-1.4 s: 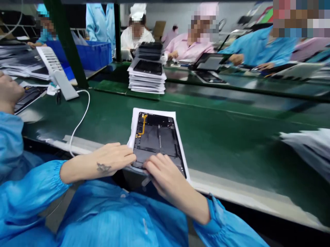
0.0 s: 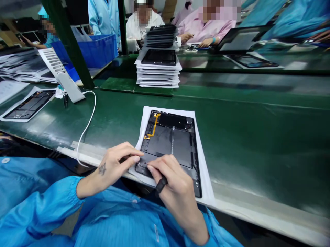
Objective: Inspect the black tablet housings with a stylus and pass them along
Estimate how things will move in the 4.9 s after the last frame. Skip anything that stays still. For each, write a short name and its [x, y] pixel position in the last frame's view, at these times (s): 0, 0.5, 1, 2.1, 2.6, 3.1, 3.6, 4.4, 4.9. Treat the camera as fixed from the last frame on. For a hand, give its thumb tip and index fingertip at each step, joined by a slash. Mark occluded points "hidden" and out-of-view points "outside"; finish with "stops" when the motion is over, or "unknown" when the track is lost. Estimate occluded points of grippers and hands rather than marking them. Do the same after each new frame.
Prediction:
black stylus: [161, 184] [162, 183] [154, 196] [149, 193] [196, 207] [168, 214] [159, 169] hidden hidden
black tablet housing on white sheet: [170, 148] [172, 148] [171, 149] [172, 150] [167, 150] [168, 150] [157, 145] [159, 142] [160, 142]
left hand: [139, 157]/[143, 156] [144, 161]/[145, 164] [134, 162]/[137, 164] [130, 172]/[139, 163] [136, 160]/[131, 164] [136, 161]/[141, 157] [134, 168]/[145, 155] [135, 167]/[146, 156] [136, 166]/[146, 157]
right hand: [152, 166]/[148, 172] [151, 164]/[147, 172] [154, 176]/[141, 168] [146, 174]/[139, 167] [171, 189]/[160, 184] [155, 187]/[145, 181] [155, 169]/[145, 148] [153, 170]/[141, 165] [152, 171]/[142, 167]

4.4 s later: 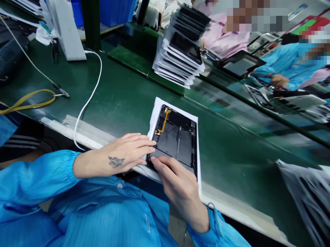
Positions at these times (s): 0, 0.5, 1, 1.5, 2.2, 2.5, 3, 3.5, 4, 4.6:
black stylus: hidden hidden hidden hidden [186, 217] [181, 218] [189, 176] [187, 184] [208, 207] [215, 209]
black tablet housing on white sheet: [175, 141] [175, 141] [175, 141] [178, 141] [182, 147] [181, 147] [178, 143] [179, 144] [178, 145] [299, 50]
left hand: [145, 161]/[159, 152] [147, 160]/[158, 153] [145, 158]/[156, 152] [145, 158]/[156, 150] [140, 162]/[152, 160] [140, 161]/[152, 159] [147, 170]/[158, 163] [141, 164]/[152, 162] [150, 165]/[155, 163] [145, 148]/[161, 145]
right hand: [161, 167]/[149, 159] [160, 166]/[149, 161] [157, 165]/[151, 165] [156, 164]/[150, 167] [165, 190]/[160, 177] [167, 183]/[163, 177] [170, 162]/[163, 166] [164, 167]/[158, 168] [183, 181]/[178, 182] [187, 184]/[185, 185]

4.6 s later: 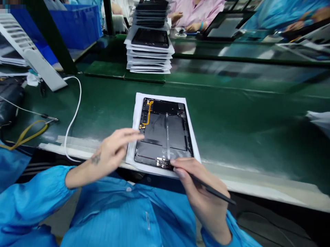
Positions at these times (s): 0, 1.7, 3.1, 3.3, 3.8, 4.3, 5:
black stylus: [204, 185] hidden hidden outside hidden outside outside
black tablet housing on white sheet: hidden hidden hidden hidden hidden [294, 86] [279, 83]
stack of tablet housings and white sheets: [321, 123] [321, 123] outside outside outside [248, 111] [260, 112]
left hand: [127, 145]/[142, 138] [201, 103]/[208, 96] outside outside outside [230, 97]/[225, 99] [210, 79]/[205, 75]
right hand: [176, 169]/[170, 169] [218, 175]/[195, 153] outside outside unknown

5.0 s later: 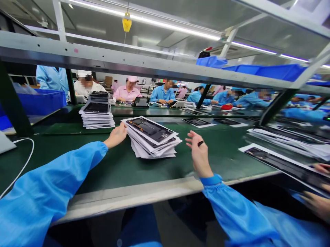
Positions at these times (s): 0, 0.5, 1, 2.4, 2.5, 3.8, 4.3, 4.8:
black stylus: [199, 144] [165, 141] [161, 140] [155, 135] [156, 131] [122, 150] [120, 148] [103, 202]
black tablet housing on white sheet: [150, 130] [152, 127] [150, 126] [148, 123] [148, 120] [87, 161] [87, 161] [96, 164]
right hand: [190, 135]/[185, 132] [160, 139]/[158, 141] [162, 139]/[156, 141] [148, 134]/[149, 132] [148, 129]/[148, 127] [108, 150]/[106, 150] [109, 144]/[111, 148] [94, 199]/[84, 197]

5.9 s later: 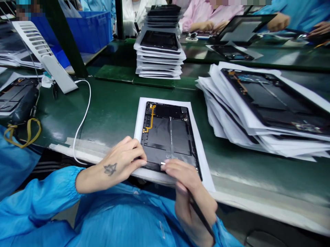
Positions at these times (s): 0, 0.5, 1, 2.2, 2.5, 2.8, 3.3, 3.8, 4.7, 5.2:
black stylus: [197, 209] [146, 173] [146, 174] [144, 179] [143, 179] [148, 176] [148, 176] [144, 176] [142, 179] [142, 180]
left hand: [146, 159]/[144, 164] [137, 153]/[141, 152] [143, 156]/[144, 159] [140, 159]/[133, 164] [139, 158]/[134, 165] [139, 151]/[139, 156] [140, 158]/[143, 157] [140, 156]/[141, 160] [134, 155]/[136, 156] [127, 163]/[138, 156]
right hand: [173, 178]/[158, 169] [154, 162]/[146, 167] [156, 162]/[147, 169] [155, 163]/[145, 168] [154, 163]/[144, 168] [155, 162]/[147, 168] [154, 162]/[147, 168] [155, 163]/[145, 167] [149, 165]/[140, 158] [144, 168]/[139, 158]

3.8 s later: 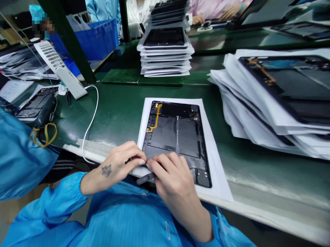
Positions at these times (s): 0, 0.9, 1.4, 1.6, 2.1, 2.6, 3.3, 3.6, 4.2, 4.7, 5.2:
black stylus: [147, 178] [146, 181] [146, 182] [166, 204] [166, 186] hidden hidden hidden hidden hidden [194, 199]
black tablet housing on white sheet: [175, 140] [176, 140] [176, 140] [175, 139] [168, 137] [165, 137] [170, 136] [170, 135] [170, 134] [169, 136] [168, 138]
left hand: [143, 158]/[145, 162] [138, 156]/[140, 158] [131, 164]/[142, 158] [134, 166]/[141, 158] [157, 206]/[163, 198] [130, 158]/[137, 153] [146, 166]/[153, 143] [145, 166]/[151, 145] [146, 165]/[152, 149] [144, 167]/[151, 145] [128, 162]/[139, 159]
right hand: [159, 165]/[149, 169] [153, 167]/[144, 160] [148, 170]/[143, 159] [149, 186]/[150, 156] [162, 159]/[163, 162] [173, 172]/[150, 156] [162, 166]/[144, 158] [162, 164]/[147, 159] [151, 164]/[148, 165] [156, 165]/[146, 160] [206, 206]/[162, 171]

